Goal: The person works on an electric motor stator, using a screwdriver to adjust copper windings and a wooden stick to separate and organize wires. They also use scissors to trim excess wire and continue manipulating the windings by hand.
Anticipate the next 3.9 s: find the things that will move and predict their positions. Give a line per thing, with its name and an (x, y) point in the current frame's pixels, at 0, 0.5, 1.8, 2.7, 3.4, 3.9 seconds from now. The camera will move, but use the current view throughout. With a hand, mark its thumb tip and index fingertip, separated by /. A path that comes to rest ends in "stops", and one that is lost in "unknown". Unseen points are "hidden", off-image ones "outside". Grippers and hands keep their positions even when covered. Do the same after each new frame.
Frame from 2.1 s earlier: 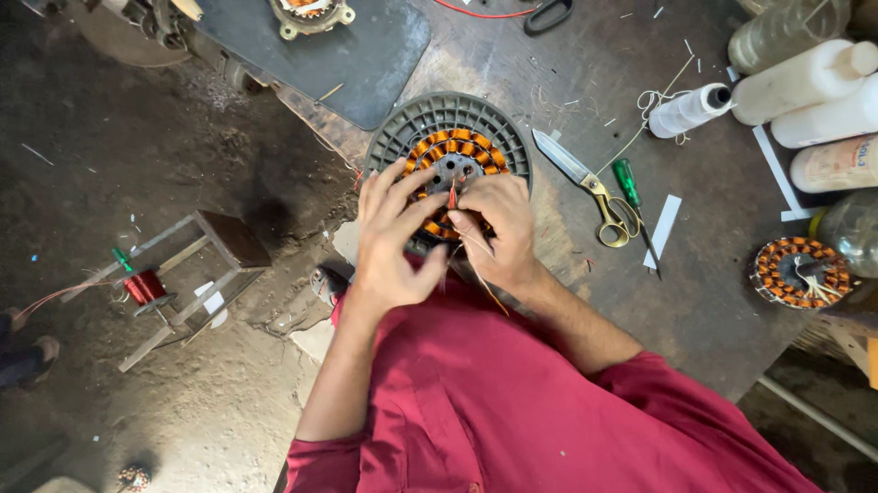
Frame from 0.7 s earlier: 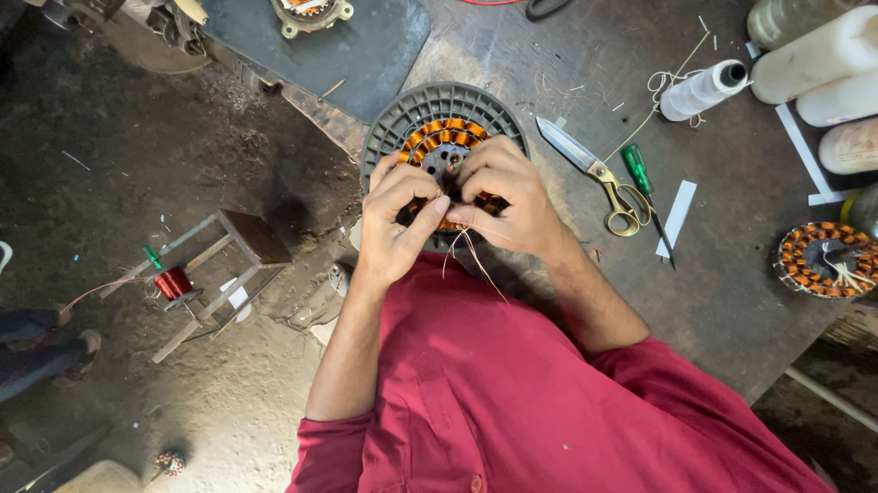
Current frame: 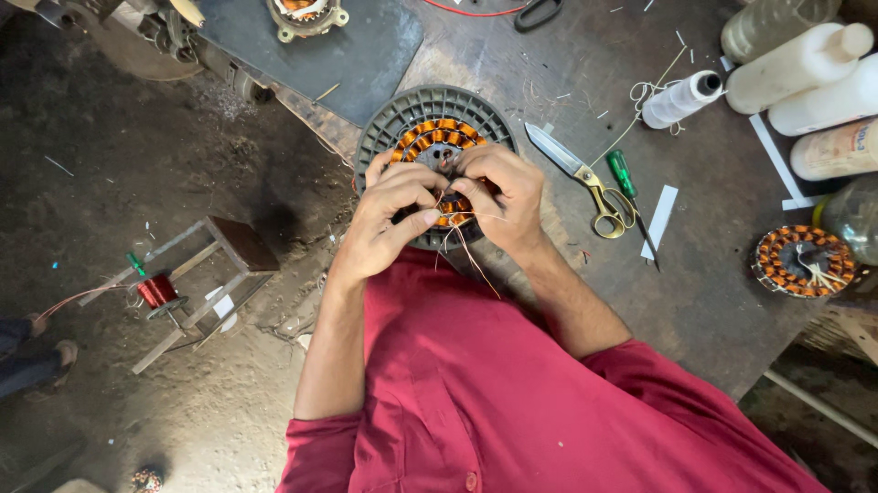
left hand: (438, 219)/(429, 215) (434, 230)/(424, 228) (449, 224)/(436, 220) (459, 210)/(445, 199) (428, 208)/(422, 210) (464, 211)/(471, 200)
right hand: (456, 182)/(467, 179) (462, 173)/(474, 175) (465, 195)/(474, 190) (453, 215)/(461, 202) (482, 173)/(486, 172) (456, 227)/(461, 211)

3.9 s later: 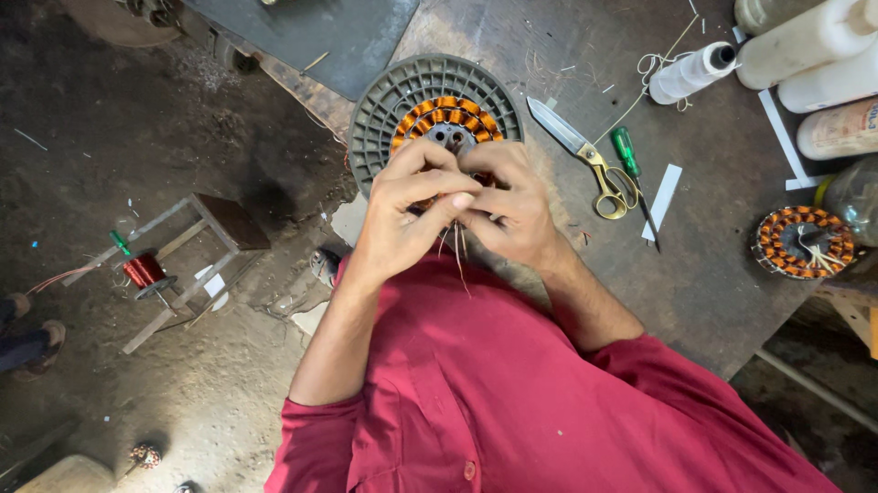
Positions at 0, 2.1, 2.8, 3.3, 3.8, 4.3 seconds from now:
copper-wound stator on round grey ribbed base: (446, 144) (440, 137) (440, 137) (399, 127) (407, 130) (408, 127)
long cream insulating sleeve: hidden hidden outside outside outside (536, 88)
left hand: (462, 192)/(470, 180) (394, 171)/(407, 139) (429, 243)/(330, 161) (422, 209)/(295, 140) (385, 208)/(306, 151) (424, 201)/(433, 205)
right hand: (453, 209)/(459, 192) (433, 152)/(407, 127) (563, 200)/(598, 126) outside outside (535, 96)/(532, 75)

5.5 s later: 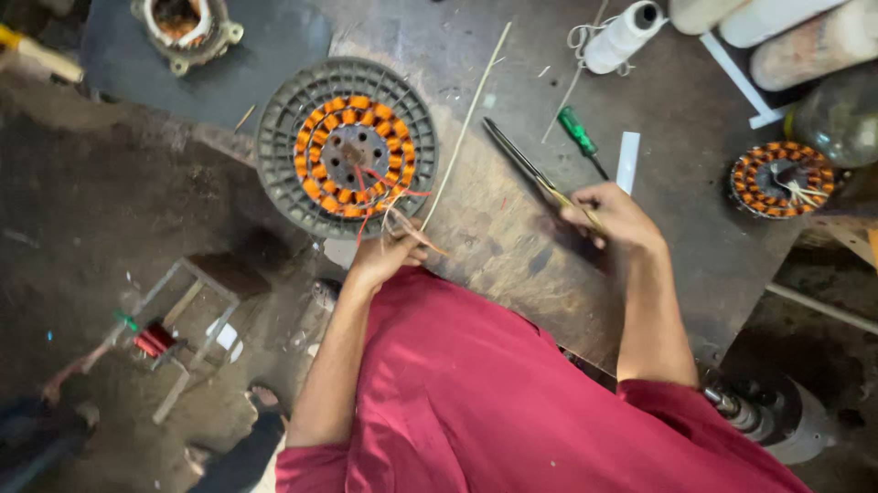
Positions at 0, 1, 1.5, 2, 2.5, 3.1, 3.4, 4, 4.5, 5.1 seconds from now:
large gold-handled scissors: (549, 189) (497, 255) (553, 219) (542, 236) (525, 225) (519, 241) (518, 241) (554, 224) (580, 228) (549, 210)
long cream insulating sleeve: (468, 123) (490, 148) (493, 130) (527, 141) (487, 132) (529, 155) (534, 157) (528, 149) (513, 144) (504, 139)
left hand: (418, 232)/(423, 225) (436, 238)/(439, 240) (442, 221)/(440, 217) (459, 221)/(459, 219) (456, 217)/(460, 216) (461, 232)/(467, 233) (459, 231)/(466, 232) (465, 218)/(462, 211) (460, 205)/(459, 201) (472, 210)/(476, 205)
right hand: (564, 219)/(577, 225) (506, 288)/(521, 288) (570, 258)/(565, 253) (550, 271)/(560, 267) (522, 268)/(535, 260) (530, 288)/(524, 267) (524, 289)/(522, 266) (558, 259)/(555, 252) (600, 276)/(605, 267) (552, 260)/(567, 254)

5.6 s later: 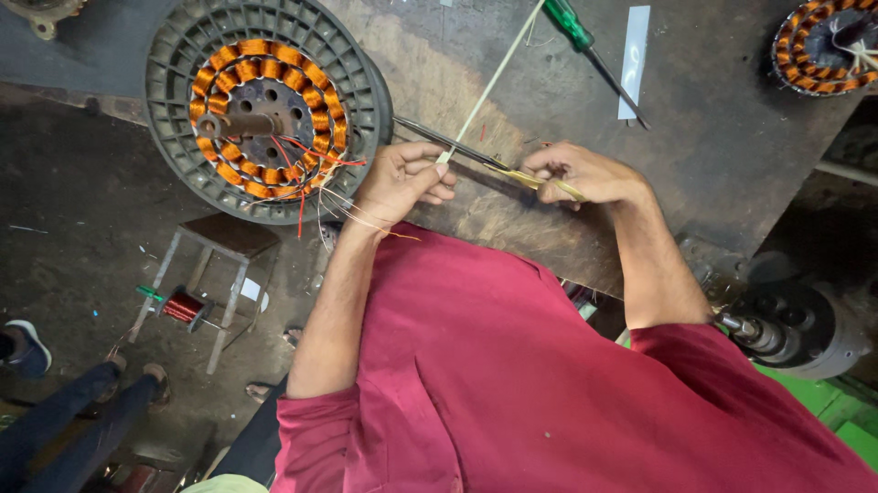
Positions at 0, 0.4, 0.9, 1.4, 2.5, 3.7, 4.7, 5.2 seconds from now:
copper-wound stator on round grey ribbed base: (268, 118) (268, 118) (268, 118) (268, 118) (268, 118) (268, 118) (268, 118) (300, 146)
large gold-handled scissors: (502, 168) (503, 157) (587, 125) (545, 113) (524, 140) (410, 140) stops
long cream insulating sleeve: (497, 74) (479, 54) (495, 32) (497, 41) (507, 36) (406, 13) stops
short cream sleeve piece: (442, 160) (439, 153) (448, 132) (457, 109) (465, 121) hidden (417, 148) hidden
left hand: (439, 167)/(447, 153) (439, 159)/(445, 155) (435, 101)/(436, 91) (461, 114)/(464, 111) (467, 126)/(474, 118) (369, 412)/(373, 374) (151, 244)/(115, 224) (162, 170)/(160, 121)
right hand: (540, 199)/(548, 193) (535, 197)/(548, 193) (612, 173)/(616, 170) (552, 172)/(573, 159) (537, 185)/(550, 177) (443, 183)/(445, 133) (422, 150)/(413, 108) (361, 190)/(351, 178)

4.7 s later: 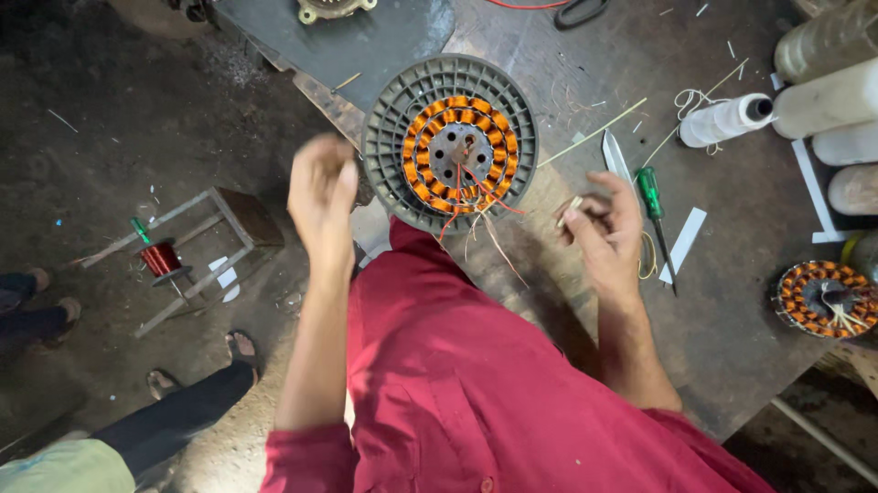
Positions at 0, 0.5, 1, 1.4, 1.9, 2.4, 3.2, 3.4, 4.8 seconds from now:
copper-wound stator on round grey ribbed base: (458, 152) (467, 166) (468, 161) (466, 162) stops
left hand: (353, 164)/(335, 135) (389, 122)/(402, 93) (471, 205)/(470, 197) (504, 221)/(505, 208) (500, 230)/(503, 214) (476, 187)/(492, 136) (499, 193)/(493, 182) (502, 190)/(495, 180) (486, 203)/(484, 197)
right hand: (572, 214)/(586, 184) (536, 214)/(535, 202) (536, 206)/(536, 197) (525, 207)/(523, 201) (532, 197)/(531, 200) (523, 216)/(530, 209) (569, 168)/(580, 162) (514, 208)/(535, 184) (576, 178)/(562, 154)

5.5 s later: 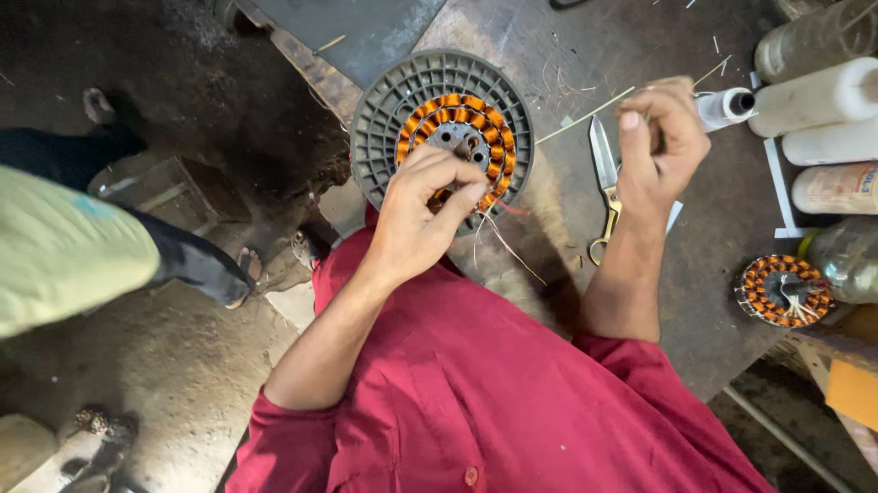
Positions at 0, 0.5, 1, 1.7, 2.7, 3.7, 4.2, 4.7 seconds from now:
short cream sleeve piece: hidden (549, 156) (521, 175) (492, 181) (485, 198) (489, 202) stops
left hand: (476, 189)/(475, 184) (482, 195)/(482, 187) (487, 191)/(485, 183) (458, 185)/(469, 173) (464, 177)/(454, 172) (477, 195)/(473, 190) (472, 198)/(468, 197) (473, 202)/(468, 201)
right hand: (616, 108)/(611, 95) (552, 161)/(558, 136) (517, 183)/(525, 164) (514, 184)/(518, 176) (510, 177)/(506, 166) (501, 179)/(502, 170) (546, 154)/(562, 126) (526, 164)/(550, 141)

